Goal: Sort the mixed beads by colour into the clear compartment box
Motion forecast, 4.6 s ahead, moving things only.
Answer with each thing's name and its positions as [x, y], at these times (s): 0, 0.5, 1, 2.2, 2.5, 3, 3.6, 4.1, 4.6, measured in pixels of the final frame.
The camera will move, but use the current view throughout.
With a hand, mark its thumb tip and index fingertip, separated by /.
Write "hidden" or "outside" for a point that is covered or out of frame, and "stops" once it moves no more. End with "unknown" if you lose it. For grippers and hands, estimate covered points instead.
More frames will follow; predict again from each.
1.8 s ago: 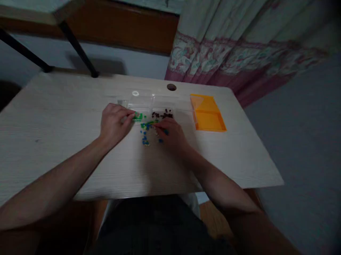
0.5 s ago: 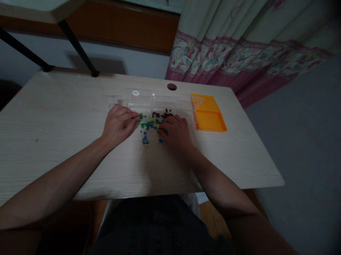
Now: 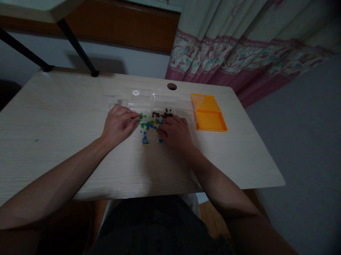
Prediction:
small green bead: hidden hidden hidden [149, 131] [148, 131] [137, 117] [134, 114] hidden hidden
left hand: [138, 119]/[141, 117] [138, 120]/[141, 117] [138, 120]/[141, 117] [145, 135]/[148, 131] [145, 133]/[147, 130] [137, 118]/[135, 117] [133, 115]/[134, 113] [134, 116]/[136, 113] [136, 117]/[137, 114]
right hand: [161, 131]/[160, 132] [159, 132]/[158, 131] [160, 131]/[159, 132] [152, 132]/[150, 132] [152, 131]/[149, 132] [157, 127]/[153, 125] [162, 126]/[156, 123] [166, 125]/[164, 126] [167, 128]/[167, 128]

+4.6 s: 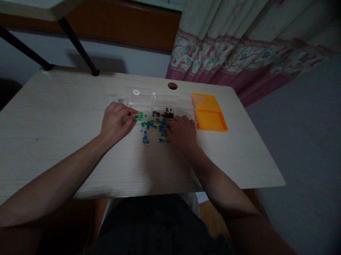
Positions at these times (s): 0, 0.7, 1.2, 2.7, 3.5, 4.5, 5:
long green bead: hidden hidden hidden hidden [148, 131] [135, 112] [135, 112]
left hand: [136, 116]/[137, 113] [136, 116]/[138, 113] [136, 117]/[138, 114] [136, 117]/[138, 115] [146, 135]/[150, 130] [135, 114]/[134, 111] [135, 114]/[134, 111]
right hand: [167, 127]/[167, 127] [164, 128]/[163, 128] [166, 124]/[166, 127] [162, 128]/[161, 129] [153, 132]/[151, 131] [158, 130]/[154, 122] [152, 134]/[155, 122]

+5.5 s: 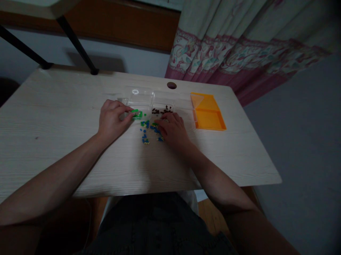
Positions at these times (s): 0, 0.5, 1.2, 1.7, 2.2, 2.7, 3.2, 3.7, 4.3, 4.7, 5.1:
small green bead: hidden hidden hidden [153, 126] [149, 128] [148, 130] [136, 114] [136, 113] [135, 113] [133, 111] hidden
left hand: [135, 113]/[133, 111] [134, 114]/[134, 111] [133, 113]/[134, 109] [143, 127]/[147, 121] [145, 132]/[148, 128] [145, 132]/[147, 128] [138, 117]/[136, 114] [137, 115]/[135, 113] [137, 115]/[134, 114] [134, 113]/[131, 109] [133, 112]/[134, 108]
right hand: [159, 126]/[155, 123] [158, 127]/[157, 126] [158, 124]/[156, 125] [154, 127]/[152, 127] [150, 130]/[149, 131] [150, 129]/[148, 131] [151, 137]/[148, 136] [150, 139]/[148, 140] [149, 138]/[148, 138] [152, 132]/[150, 132] [152, 131]/[150, 131]

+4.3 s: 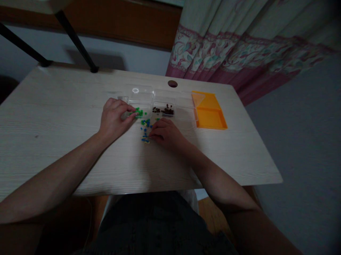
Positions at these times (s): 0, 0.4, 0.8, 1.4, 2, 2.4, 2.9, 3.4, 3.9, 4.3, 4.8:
small green bead: hidden hidden hidden [149, 128] [149, 127] [138, 110] hidden hidden hidden hidden hidden
left hand: [138, 114]/[135, 112] [135, 111]/[131, 108] [133, 111]/[135, 107] [146, 133]/[149, 128] [145, 131]/[147, 128] [137, 113]/[137, 113] [134, 110]/[134, 110] [134, 111]/[134, 110] [136, 112]/[137, 110] [139, 119]/[143, 115] [140, 119]/[143, 115]
right hand: [150, 137]/[149, 137] [152, 130]/[151, 131] [153, 129]/[151, 130] [151, 130]/[149, 130] [152, 127]/[149, 128] [168, 118]/[164, 117] [160, 126]/[160, 124] [161, 124]/[159, 125] [161, 123]/[160, 125] [159, 124]/[157, 120] [162, 123]/[160, 124]

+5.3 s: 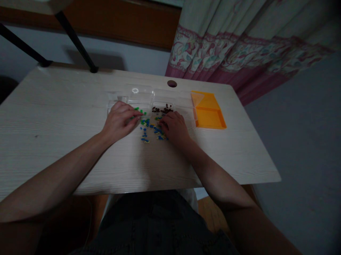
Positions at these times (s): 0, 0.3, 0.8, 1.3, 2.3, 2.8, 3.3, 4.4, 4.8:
small green bead: hidden hidden hidden [153, 125] [146, 124] [134, 109] hidden hidden hidden
left hand: [139, 119]/[143, 115] [139, 119]/[143, 115] [139, 119]/[143, 115] [145, 129]/[148, 124] [143, 126]/[145, 125] [135, 111]/[133, 110] [132, 110]/[131, 110] [142, 126]/[143, 123] [142, 125]/[142, 123]
right hand: [161, 122]/[160, 124] [160, 124]/[160, 124] [161, 125]/[159, 126] [155, 125]/[154, 126] [151, 126]/[145, 125] [153, 126]/[147, 124] [156, 123]/[150, 122] [173, 107]/[167, 105] [169, 116]/[163, 115]

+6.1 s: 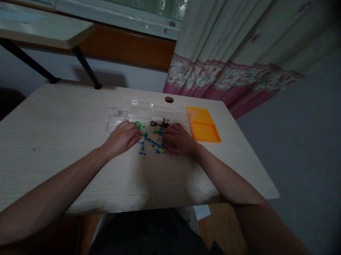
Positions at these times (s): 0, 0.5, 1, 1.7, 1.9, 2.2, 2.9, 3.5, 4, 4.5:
small green bead: [143, 135] [139, 130] [139, 130] [138, 129] [137, 128] [137, 128] [134, 125] hidden hidden hidden
left hand: [142, 138]/[141, 137] [138, 132]/[138, 131] [141, 135]/[140, 129] [138, 130]/[140, 126] [137, 129]/[138, 126] [137, 128]/[137, 125] [133, 126]/[135, 122] [132, 125]/[136, 121] [140, 135]/[143, 133] [146, 144]/[148, 138]
right hand: [166, 146]/[162, 141] [165, 145]/[162, 142] [164, 144]/[162, 142] [163, 143]/[162, 141] [163, 142]/[162, 139] [162, 141]/[160, 140] [161, 141]/[157, 138] [161, 141]/[157, 139] [162, 139]/[160, 138] [155, 139]/[153, 139]

